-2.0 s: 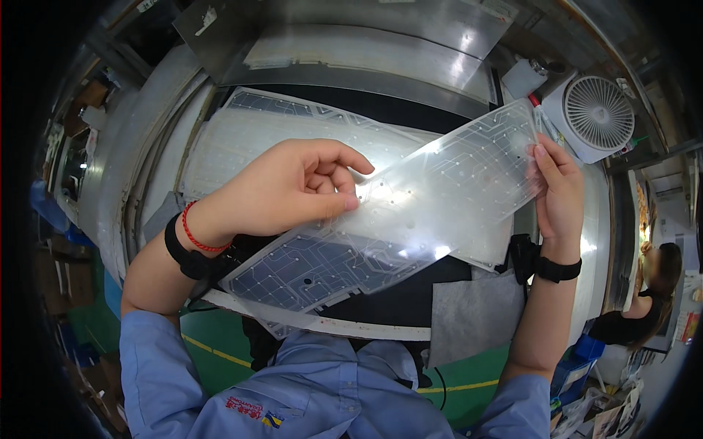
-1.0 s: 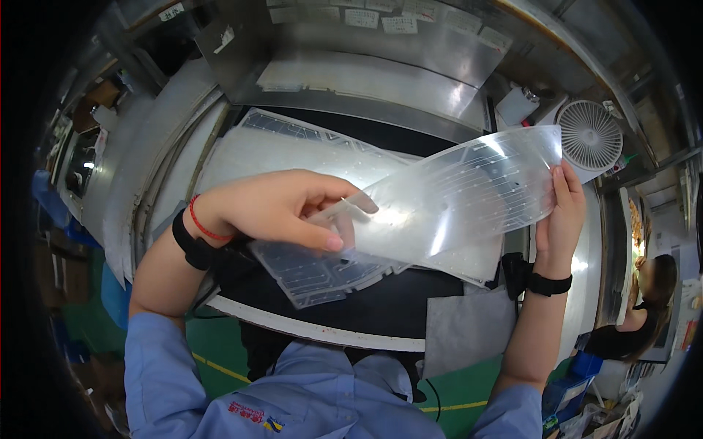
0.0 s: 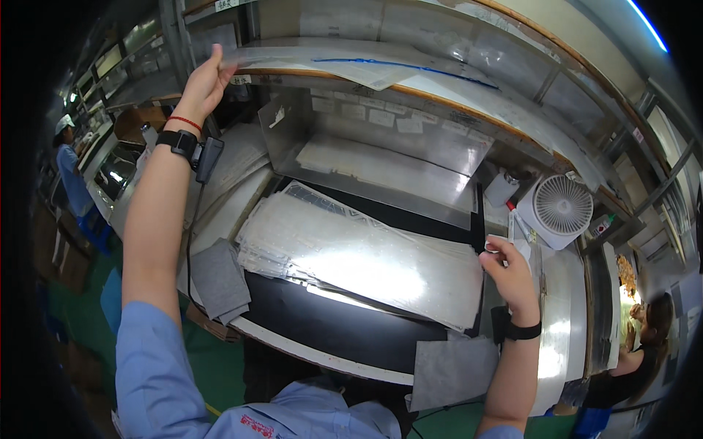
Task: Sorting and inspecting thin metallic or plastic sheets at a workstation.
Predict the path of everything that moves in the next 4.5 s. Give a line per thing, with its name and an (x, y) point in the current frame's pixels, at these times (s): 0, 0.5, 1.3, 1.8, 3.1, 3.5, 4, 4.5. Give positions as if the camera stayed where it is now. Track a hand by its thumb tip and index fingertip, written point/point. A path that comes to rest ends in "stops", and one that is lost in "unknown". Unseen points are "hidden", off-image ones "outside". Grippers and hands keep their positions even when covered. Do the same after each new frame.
clear printed keyboard membrane sheet: (362, 255) (364, 253) (376, 250) (365, 239) (380, 208) (383, 208) (391, 195) (388, 202)
left hand: (222, 49)/(230, 53) (288, 153)/(296, 157) (283, 168)/(293, 162) (290, 170)/(300, 182) (285, 167)/(294, 167) (286, 166)/(295, 167) (281, 161)/(289, 160) (280, 166)/(292, 159)
right hand: (487, 256)/(492, 238) (477, 264)/(479, 247) (480, 259)/(478, 253) (492, 250)/(488, 247) (497, 244)/(492, 241) (502, 243)/(494, 245) (514, 240)/(505, 240) (497, 246)/(499, 230)

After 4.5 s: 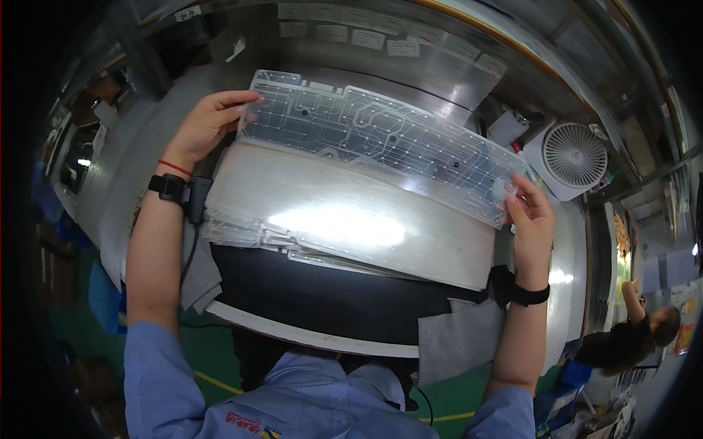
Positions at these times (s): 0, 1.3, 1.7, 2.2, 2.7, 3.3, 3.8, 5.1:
clear printed keyboard membrane sheet: (382, 139) (384, 140) (384, 142) (385, 142) (382, 140) (379, 138) (363, 124) (388, 102)
clear printed keyboard membrane sheet: (351, 211) (351, 211) (351, 211) (351, 211) (351, 211) (351, 211) (351, 211) (374, 184)
left hand: (242, 106)/(256, 96) (244, 104)/(255, 92) (247, 108)/(258, 95) (247, 103)/(255, 89) (250, 105)/(259, 89) (251, 98)/(258, 98) (247, 103)/(253, 102) (254, 120)/(262, 129)
right hand: (512, 197)/(514, 178) (520, 201)/(521, 184) (521, 202)/(520, 184) (523, 201)/(524, 184) (522, 202)/(522, 182) (516, 196)/(509, 192) (499, 200)/(499, 193) (509, 196)/(505, 188)

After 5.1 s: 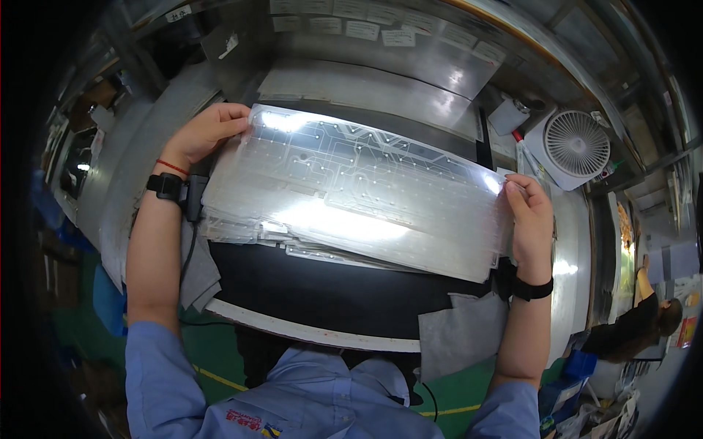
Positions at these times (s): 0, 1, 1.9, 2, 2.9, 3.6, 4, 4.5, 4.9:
clear printed keyboard membrane sheet: (371, 176) (366, 143) (372, 153) (370, 160) (364, 180) stops
left hand: (248, 116)/(256, 125) (243, 97)/(248, 100) (245, 107)/(250, 102) (245, 108)/(250, 103) (249, 112)/(256, 107) stops
right hand: (510, 186)/(505, 178) (516, 184)/(506, 186) (504, 197)/(513, 169) (500, 200)/(509, 170) (472, 233)/(473, 197) (473, 232)/(472, 196) (474, 232)/(473, 197) (472, 232)/(472, 196) (468, 229)/(474, 195)

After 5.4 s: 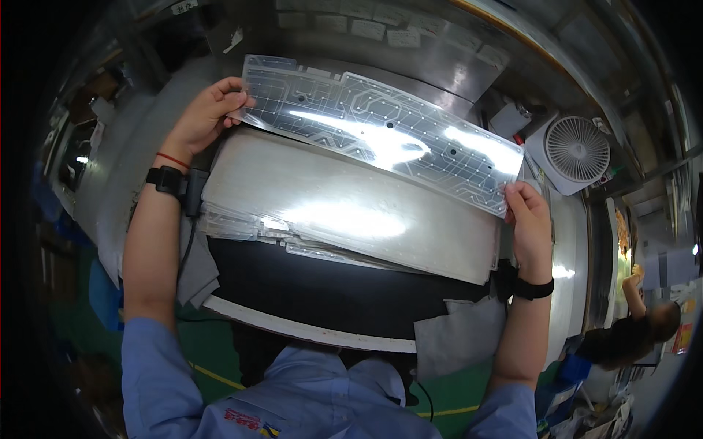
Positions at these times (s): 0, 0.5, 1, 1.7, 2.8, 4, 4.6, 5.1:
clear printed keyboard membrane sheet: (379, 128) (368, 152) (373, 151) (370, 86) stops
clear printed keyboard membrane sheet: (351, 205) (351, 205) (351, 205) (351, 205) (363, 169) (377, 131) (376, 147) (380, 137)
left hand: (243, 94)/(249, 88) (244, 95)/(250, 92) (252, 103)/(263, 105) (236, 81)/(251, 80) (252, 101)/(260, 113) (233, 79)/(241, 84) (247, 90)/(258, 95) (236, 86)/(247, 90)
right hand: (512, 185)/(501, 187) (513, 189)/(511, 177) (508, 195)/(509, 173) (506, 191)/(501, 189) (510, 191)/(506, 183) (523, 184)/(512, 183) (516, 184)/(509, 194) (521, 184)/(512, 189)

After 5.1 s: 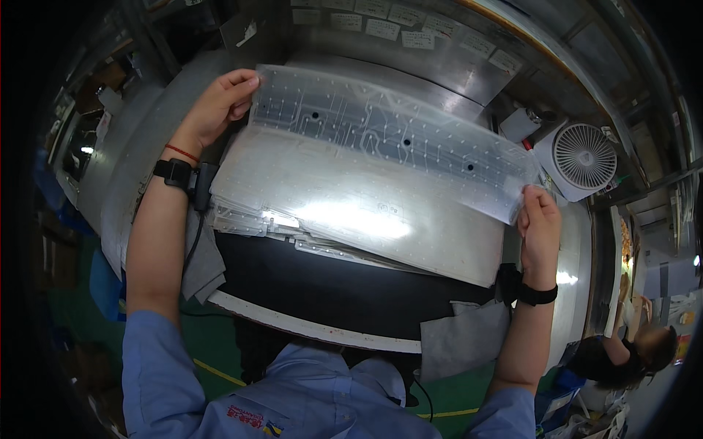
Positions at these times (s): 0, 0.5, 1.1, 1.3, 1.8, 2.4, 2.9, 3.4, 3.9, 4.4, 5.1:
left hand: (250, 80)/(260, 85) (252, 91)/(261, 94) (263, 94)/(269, 92) (264, 95)/(262, 90) (262, 97)/(261, 82) (265, 97)/(258, 82) (264, 96)/(259, 81) (260, 90)/(257, 79) (260, 94)/(255, 82) (264, 90)/(262, 81) (264, 88)/(265, 80)
right hand: (530, 189)/(521, 193) (527, 193)/(526, 185) stops

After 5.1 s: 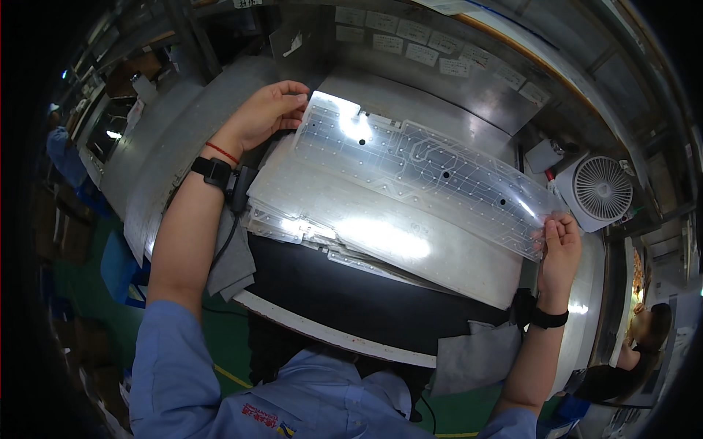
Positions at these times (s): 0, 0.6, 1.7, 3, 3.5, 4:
clear printed keyboard membrane sheet: (428, 171) (428, 173) (430, 171) (405, 171) (421, 117) (421, 117)
left hand: (307, 100)/(307, 93) (301, 99)/(305, 93) (307, 134)/(323, 117) (298, 102)/(303, 99) (284, 82)/(291, 92) (294, 88)/(301, 92)
right hand: (551, 222)/(551, 215) (548, 222)/(548, 216) (548, 222)/(548, 216) (573, 222)/(556, 224) (524, 231)/(522, 229) (515, 241)/(517, 225)

